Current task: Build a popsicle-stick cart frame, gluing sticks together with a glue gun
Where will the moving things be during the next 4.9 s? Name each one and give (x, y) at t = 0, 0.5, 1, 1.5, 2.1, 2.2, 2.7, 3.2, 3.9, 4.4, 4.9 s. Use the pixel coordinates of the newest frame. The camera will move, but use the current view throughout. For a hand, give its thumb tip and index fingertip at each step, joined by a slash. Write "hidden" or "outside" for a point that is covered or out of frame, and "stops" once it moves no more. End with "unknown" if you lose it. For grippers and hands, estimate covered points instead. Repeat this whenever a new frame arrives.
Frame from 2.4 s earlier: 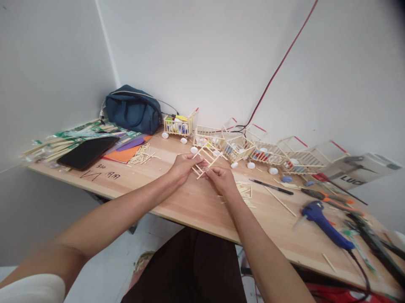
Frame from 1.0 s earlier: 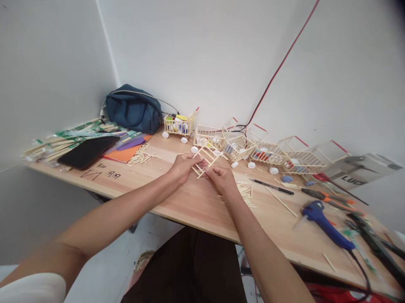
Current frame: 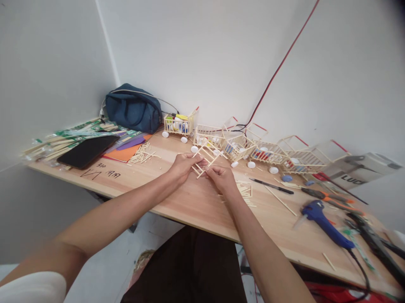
right hand: (204, 168)/(201, 174) (205, 166)/(201, 172) (205, 166)/(202, 170) (205, 166)/(203, 171) (205, 167)/(203, 171) (205, 167)/(203, 172) (205, 167)/(203, 172) (205, 167)/(203, 171) (215, 165)/(210, 169) (269, 187)/(265, 190) (254, 190)/(257, 194)

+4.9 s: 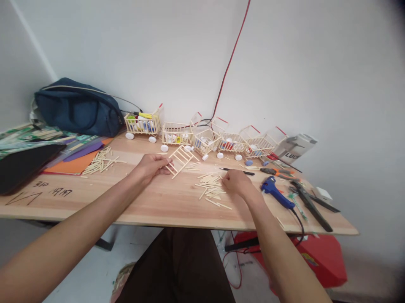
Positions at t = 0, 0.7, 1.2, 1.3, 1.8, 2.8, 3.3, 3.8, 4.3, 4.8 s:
ladder-shaped wooden stick frame: (180, 161) (176, 164) (174, 171) stops
short wooden stick: hidden (223, 175) (195, 174) (183, 170) (171, 168) (198, 164) hidden hidden hidden hidden
short wooden stick: hidden hidden hidden hidden hidden hidden hidden (200, 176) (175, 167) (171, 167)
left hand: (175, 160)/(173, 162) (172, 165)/(168, 166) (161, 162)/(163, 165) (160, 162)/(164, 164) (157, 167)/(163, 168) (156, 168)/(163, 170) (158, 167)/(162, 172) (159, 166)/(163, 169) (160, 165)/(166, 168) (159, 169)/(164, 170)
right hand: (224, 179)/(226, 182) (222, 178)/(221, 178) (193, 174)/(193, 175) (184, 172)/(184, 173) (179, 171)/(176, 174) (203, 166)/(203, 168) (208, 173)/(205, 174) (205, 175)/(204, 177) (181, 171)/(180, 173) (177, 170)/(178, 173)

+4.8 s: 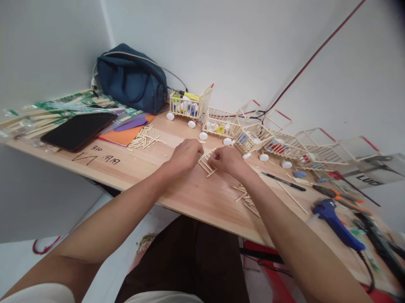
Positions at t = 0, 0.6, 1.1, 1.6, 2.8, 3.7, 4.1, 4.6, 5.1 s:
blue hot glue gun: (333, 221) (333, 221) (333, 221) (333, 221) outside (285, 177) stops
short wooden stick: (208, 157) (207, 157) (218, 148) (216, 144) (237, 149) (238, 155) stops
left hand: (198, 157)/(202, 158) (200, 154)/(203, 157) (223, 150)/(217, 146) (225, 139)/(217, 140) (244, 150)/(240, 150) (240, 157)/(240, 158) stops
right hand: (214, 162)/(214, 165) (215, 160)/(216, 164) (219, 149)/(218, 152) (311, 175)/(298, 173) (397, 196)/(372, 188) (273, 182)/(260, 198) (270, 182)/(261, 202) (270, 182)/(264, 204) (269, 182)/(265, 204)

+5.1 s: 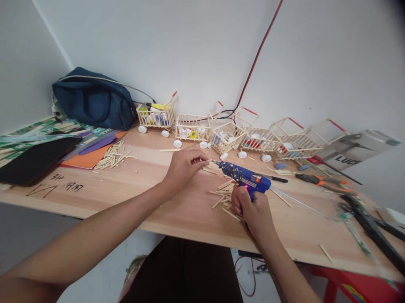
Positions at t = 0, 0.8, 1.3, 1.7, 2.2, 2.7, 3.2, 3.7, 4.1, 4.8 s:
ladder-shaped wooden stick frame: (188, 170) (188, 170) (188, 170) (188, 170) (188, 170) (187, 169) (192, 160) (191, 161) (189, 158) (189, 158)
blue hot glue gun: (246, 178) (246, 180) (282, 189) (304, 194) (304, 207) (307, 209) stops
short wooden stick: (207, 161) (208, 160) (210, 163) (199, 149) (184, 158) (174, 157) (180, 160) (192, 164) stops
left hand: (209, 163)/(209, 163) (210, 162)/(210, 162) (212, 166)/(211, 165) (203, 151)/(200, 149) (189, 161)/(187, 160) (183, 160)/(179, 163) (186, 161)/(184, 161) (189, 164)/(191, 167) stops

